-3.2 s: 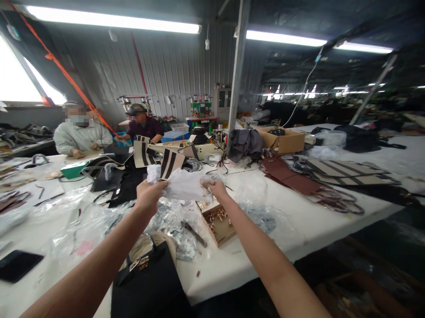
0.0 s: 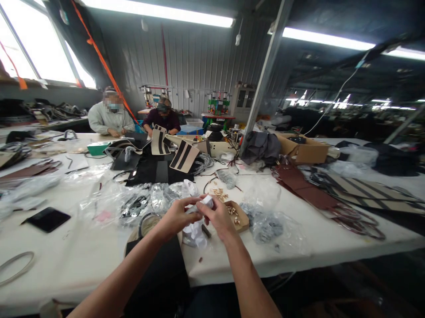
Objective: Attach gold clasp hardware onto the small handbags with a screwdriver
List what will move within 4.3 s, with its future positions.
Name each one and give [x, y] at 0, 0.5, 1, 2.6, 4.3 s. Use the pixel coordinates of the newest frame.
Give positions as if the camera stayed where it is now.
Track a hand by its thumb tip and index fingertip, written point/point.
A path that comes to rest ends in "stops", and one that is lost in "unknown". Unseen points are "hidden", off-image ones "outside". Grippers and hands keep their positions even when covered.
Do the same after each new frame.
crumpled white tissue paper: [197, 222] [196, 214] [197, 215] [194, 203] [154, 197]
left hand: [203, 215]/[203, 204] [209, 205]/[208, 212] [208, 208]/[208, 212] [196, 174]/[193, 177] [152, 208]/[146, 204]
right hand: [199, 202]/[202, 199] [198, 213]/[206, 205] [208, 211]/[206, 202] unknown

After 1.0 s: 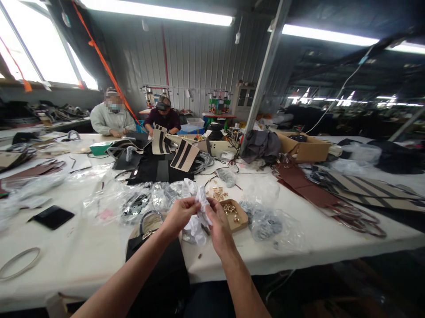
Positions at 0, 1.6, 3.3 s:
crumpled white tissue paper: [195, 211] [193, 200] [153, 194]
left hand: [206, 205]/[207, 209] [195, 172]/[192, 175] [152, 205]/[146, 201]

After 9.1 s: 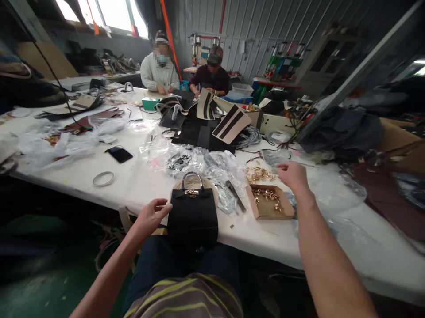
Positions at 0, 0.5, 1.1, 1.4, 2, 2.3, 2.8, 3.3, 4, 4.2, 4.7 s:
small black handbag panel with handle: [193, 215] [190, 218] [190, 219] [189, 218] [189, 219] [186, 220] [178, 218] [182, 215] stops
small gold strap loop: [278, 167] [195, 201] [193, 205] [195, 199] [205, 200] [198, 206] [190, 204] [228, 226] [229, 223] stops
left hand: [173, 204]/[168, 204] [181, 202]/[179, 195] [172, 196]/[172, 197] [174, 196]/[173, 206] [168, 199]/[167, 207] [169, 200]/[168, 206] [158, 200]/[160, 203] [164, 197]/[164, 200] [162, 197]/[161, 200] stops
right hand: [277, 170]/[275, 168] [191, 203]/[194, 200] [194, 203]/[198, 207] [196, 198]/[200, 210] [209, 203]/[203, 205] [196, 208]/[199, 207] [185, 208]/[187, 198] [231, 223]/[231, 213] [232, 222]/[228, 214] [233, 222]/[227, 215] [231, 221]/[225, 216]

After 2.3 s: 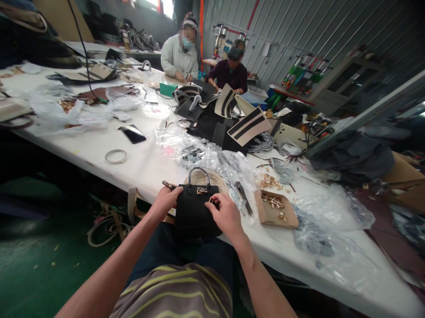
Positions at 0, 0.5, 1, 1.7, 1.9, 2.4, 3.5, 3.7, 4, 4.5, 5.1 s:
small black handbag panel with handle: [197, 210] [191, 207] [193, 205] [191, 204] [191, 203] [191, 204] [199, 210] [195, 212] [197, 212] stops
small gold strap loop: [211, 200] [206, 196] [238, 223] [238, 221] [239, 221] [237, 219] [207, 196] [198, 194] [195, 189] [193, 190] hidden
left hand: [185, 189]/[182, 194] [177, 186]/[176, 190] [180, 184]/[177, 187] [177, 184]/[174, 187] [177, 185]/[175, 186] [175, 186]/[174, 187] [187, 185]/[188, 193] [188, 191]/[189, 198] [189, 188]/[188, 197] [188, 187]/[185, 201] [194, 194]/[190, 194]
right hand: [209, 201]/[212, 201] [201, 199]/[202, 189] [242, 221]/[242, 212] [242, 220]/[238, 212] [242, 220]/[237, 212] [241, 219]/[235, 213] [207, 202]/[207, 195] [198, 197]/[199, 195] [195, 191]/[194, 187] [191, 190]/[191, 189] [188, 197]/[184, 191]

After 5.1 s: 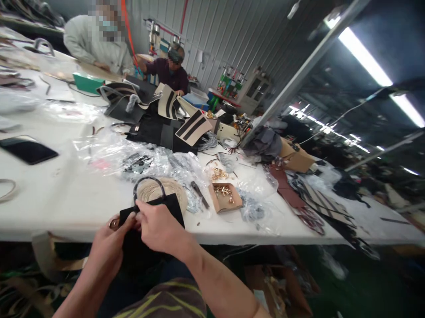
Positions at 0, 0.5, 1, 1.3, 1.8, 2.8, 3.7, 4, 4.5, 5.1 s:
small black handbag panel with handle: [151, 228] [158, 229] [162, 231] [162, 231] [159, 232] [160, 231] [163, 231] [160, 234] [164, 236] [157, 241]
small gold strap loop: hidden hidden hidden hidden hidden hidden hidden hidden [143, 225] [133, 230]
small gold strap loop: hidden hidden [225, 173] [229, 173] [175, 202] [178, 205] [175, 205] [177, 209] [182, 209] [174, 212]
left hand: [141, 214]/[137, 214] [146, 214]/[143, 211] [153, 218]/[149, 213] [151, 214]/[146, 212] [150, 213]/[147, 213] [149, 213]/[148, 215] [150, 218]/[151, 220] [146, 217]/[147, 216] [151, 230]/[152, 221] [142, 233]/[142, 235]

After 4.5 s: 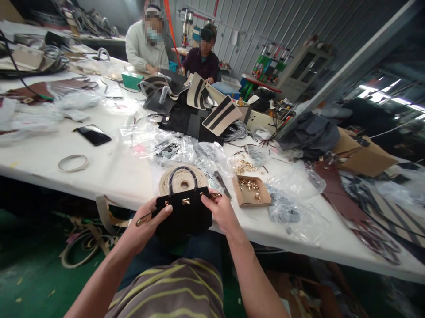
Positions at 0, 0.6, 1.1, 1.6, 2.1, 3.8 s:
small black handbag panel with handle: [184, 216] [178, 218] [172, 214] [183, 212] [193, 227] [182, 205]
small gold strap loop: [202, 194] [194, 196] [187, 187] hidden hidden hidden
left hand: [172, 207]/[174, 200] [165, 208]/[166, 210] [153, 204]/[159, 198] [152, 252]/[185, 194] [152, 188]/[148, 125] [171, 180]/[169, 180]
right hand: [201, 197]/[198, 193] [193, 198]/[190, 196] [188, 197]/[195, 183] [169, 210]/[184, 193] [264, 188]/[257, 166] [198, 180]/[199, 182]

